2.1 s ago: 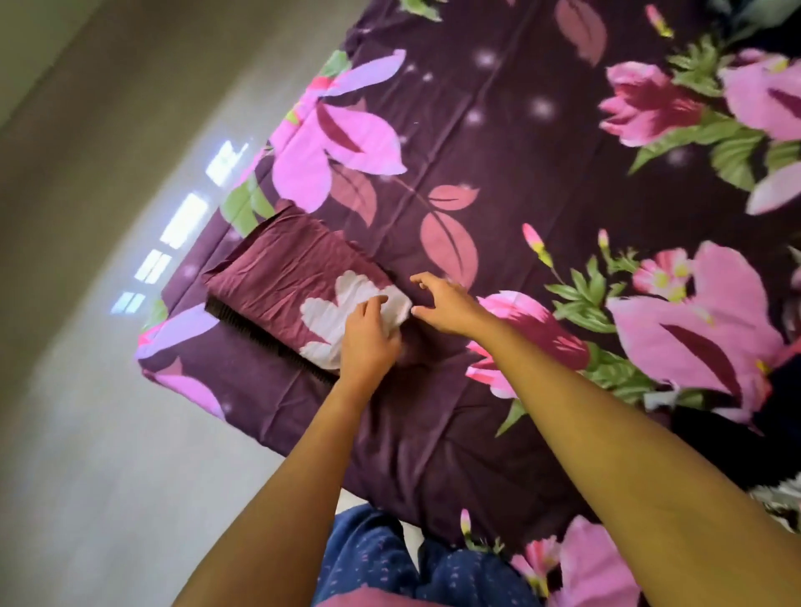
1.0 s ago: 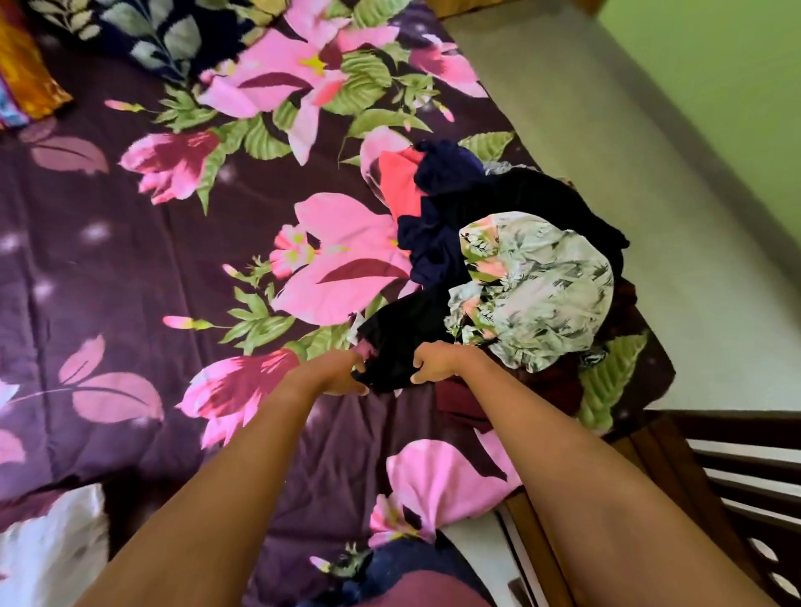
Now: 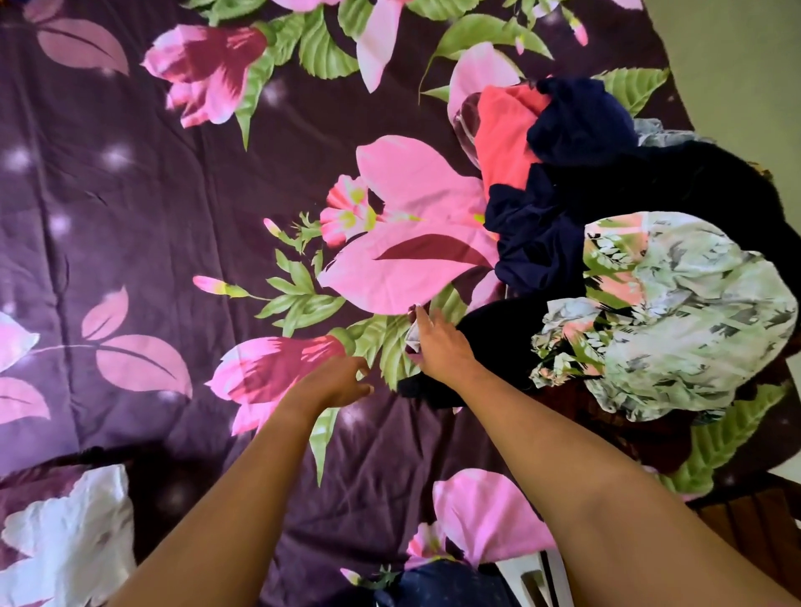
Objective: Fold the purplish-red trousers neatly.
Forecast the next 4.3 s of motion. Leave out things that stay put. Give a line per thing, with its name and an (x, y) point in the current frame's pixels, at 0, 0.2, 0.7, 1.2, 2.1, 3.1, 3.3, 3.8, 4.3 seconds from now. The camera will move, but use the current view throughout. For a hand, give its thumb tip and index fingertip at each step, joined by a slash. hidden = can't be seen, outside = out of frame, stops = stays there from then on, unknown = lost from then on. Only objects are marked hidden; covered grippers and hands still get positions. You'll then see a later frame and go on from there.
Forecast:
purplish-red floral trousers: (414, 338) (418, 340) (402, 281) (288, 139) outside hidden hidden hidden hidden
left hand: (371, 384)/(366, 366) (366, 382)/(361, 364) (396, 327)/(382, 297) (308, 234)/(341, 217) unknown
right hand: (413, 355)/(420, 306) (420, 353)/(433, 323) (375, 281)/(381, 278) (337, 257)/(351, 159) unknown

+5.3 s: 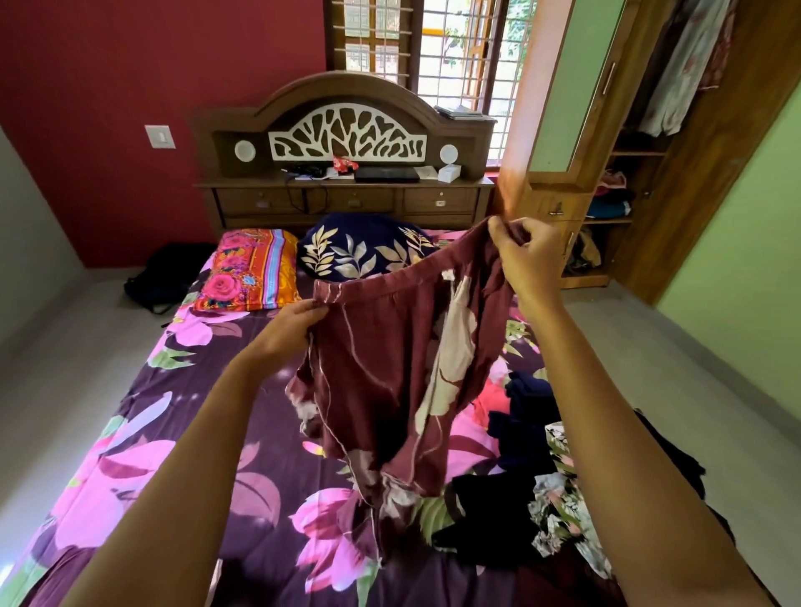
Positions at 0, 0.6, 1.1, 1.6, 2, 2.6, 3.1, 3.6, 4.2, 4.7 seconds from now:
purplish-red floral trousers: (400, 369) (388, 390) (391, 391) (395, 392) (385, 380) (409, 371) (413, 378) (408, 410) (402, 415) (410, 421)
left hand: (325, 311)/(341, 313) (312, 249)/(325, 239) unknown
right hand: (484, 225)/(487, 240) (475, 275)/(480, 264) unknown

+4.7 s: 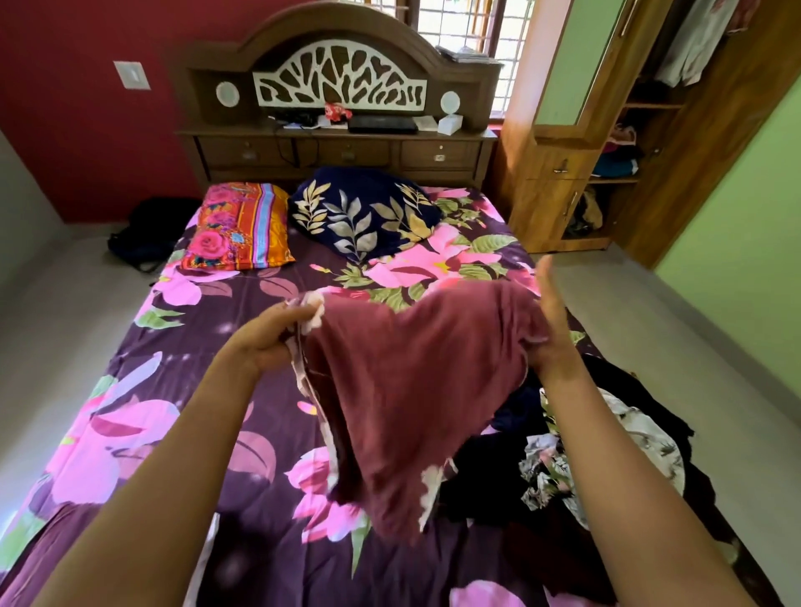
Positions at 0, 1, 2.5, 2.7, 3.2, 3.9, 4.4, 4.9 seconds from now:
purplish-red floral trousers: (407, 388) (392, 384) (388, 367) (389, 318) (383, 372) (378, 473) (382, 478) (383, 479)
left hand: (334, 318)/(329, 313) (287, 286)/(306, 279) (301, 291)/(305, 297) (308, 260)/(314, 259) (302, 404)/(304, 396) (292, 606)/(296, 598) (358, 605)/(365, 592) outside/(377, 567)
right hand: (536, 257)/(486, 289) (478, 288)/(472, 272) (482, 293)/(476, 288) (479, 269)/(474, 259) (466, 407)/(458, 399) (476, 603)/(458, 598) (464, 602)/outside (449, 573)/(459, 568)

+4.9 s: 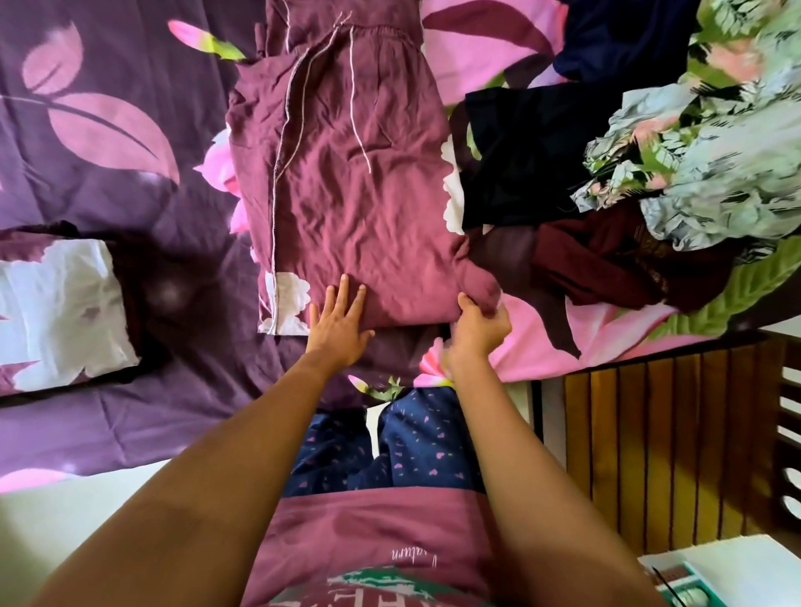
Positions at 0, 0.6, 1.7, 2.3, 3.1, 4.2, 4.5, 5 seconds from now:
purplish-red floral trousers: (357, 175) (325, 173) (327, 173) (329, 170) (335, 215) (341, 173) stops
left hand: (371, 330)/(360, 283) (298, 269)/(315, 285) (296, 313)/(319, 272) (290, 321)/(317, 278) (303, 358)/(320, 359) (325, 208)/(322, 186) (333, 271)/(314, 197) (291, 265)/(296, 211)
right hand: (454, 296)/(468, 290) (339, 330)/(337, 305) (369, 327)/(351, 271) (389, 301)/(364, 285) (386, 339)/(373, 336) (370, 192)/(361, 151) (365, 217)/(370, 186) (397, 236)/(373, 219)

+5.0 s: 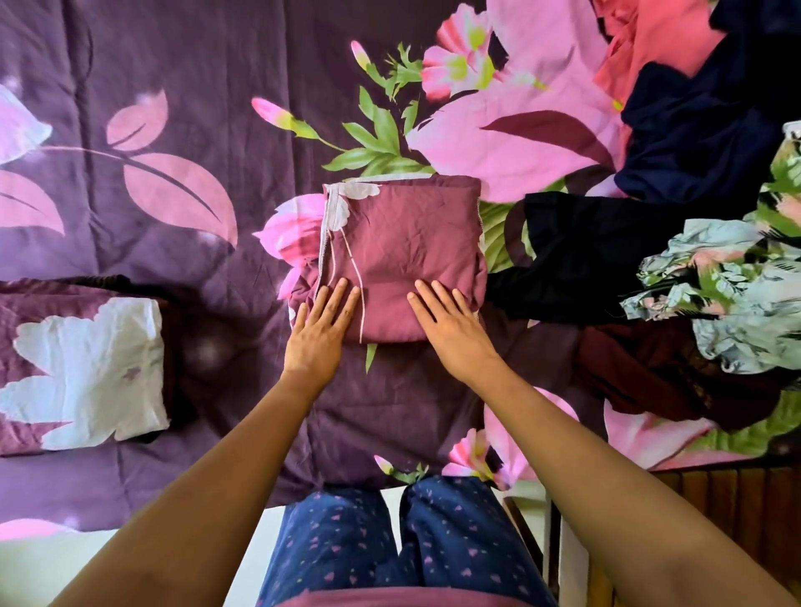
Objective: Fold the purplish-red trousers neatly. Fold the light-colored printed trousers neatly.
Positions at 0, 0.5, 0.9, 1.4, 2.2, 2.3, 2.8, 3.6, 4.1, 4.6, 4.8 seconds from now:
purplish-red floral trousers: (398, 260) (405, 329) (396, 321) (388, 326) (391, 355) (373, 348) (178, 318) (84, 337) (74, 302) stops
left hand: (333, 337)/(348, 287) (332, 401)/(346, 386) (310, 296)/(315, 284) (370, 353)/(356, 312) (345, 349)/(356, 349) (299, 349)/(318, 344) outside (37, 362)/outside (308, 388)/(323, 299) (638, 371)/(619, 303) (710, 348)/(692, 283)
right hand: (447, 326)/(421, 300) (452, 392)/(421, 378) (460, 301)/(440, 282) (408, 344)/(409, 306) (370, 373)/(389, 332) (337, 382)/(349, 337) outside (83, 332)/(84, 278) (396, 378)/(422, 356) (729, 372)/(729, 335) (789, 343)/(790, 337)

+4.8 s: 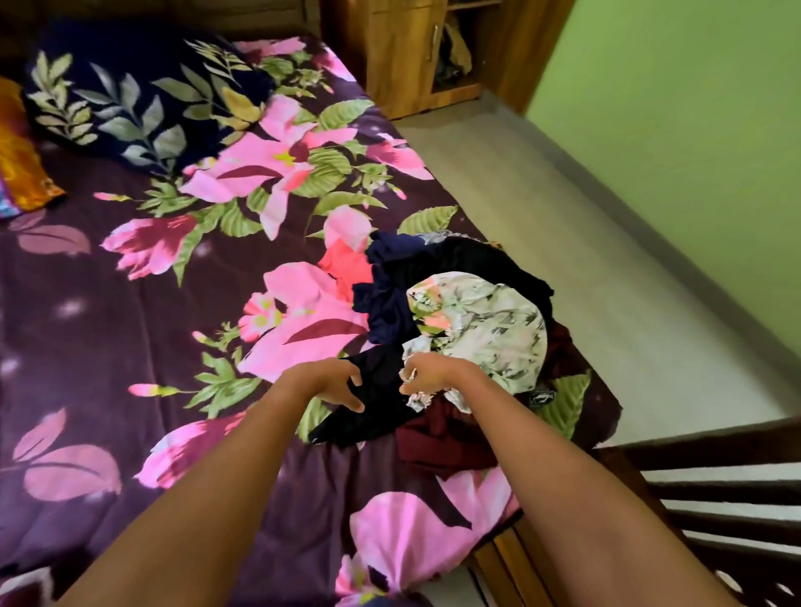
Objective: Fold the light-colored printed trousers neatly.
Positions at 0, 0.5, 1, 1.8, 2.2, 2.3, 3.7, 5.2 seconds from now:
light-colored printed trousers: (482, 332) (476, 348) (476, 356) (402, 346) (298, 336) (265, 333) (87, 337) (106, 332)
left hand: (364, 405)/(360, 379) (413, 363)/(406, 347) (412, 351)/(406, 341) (369, 259)/(378, 257) (180, 192)/(198, 193) (93, 178)/(110, 176) outside outside
right hand: (405, 386)/(421, 382) (455, 341)/(450, 332) (462, 329)/(453, 314) (382, 247)/(379, 260) (201, 227)/(226, 266) (117, 204)/(137, 244) outside outside

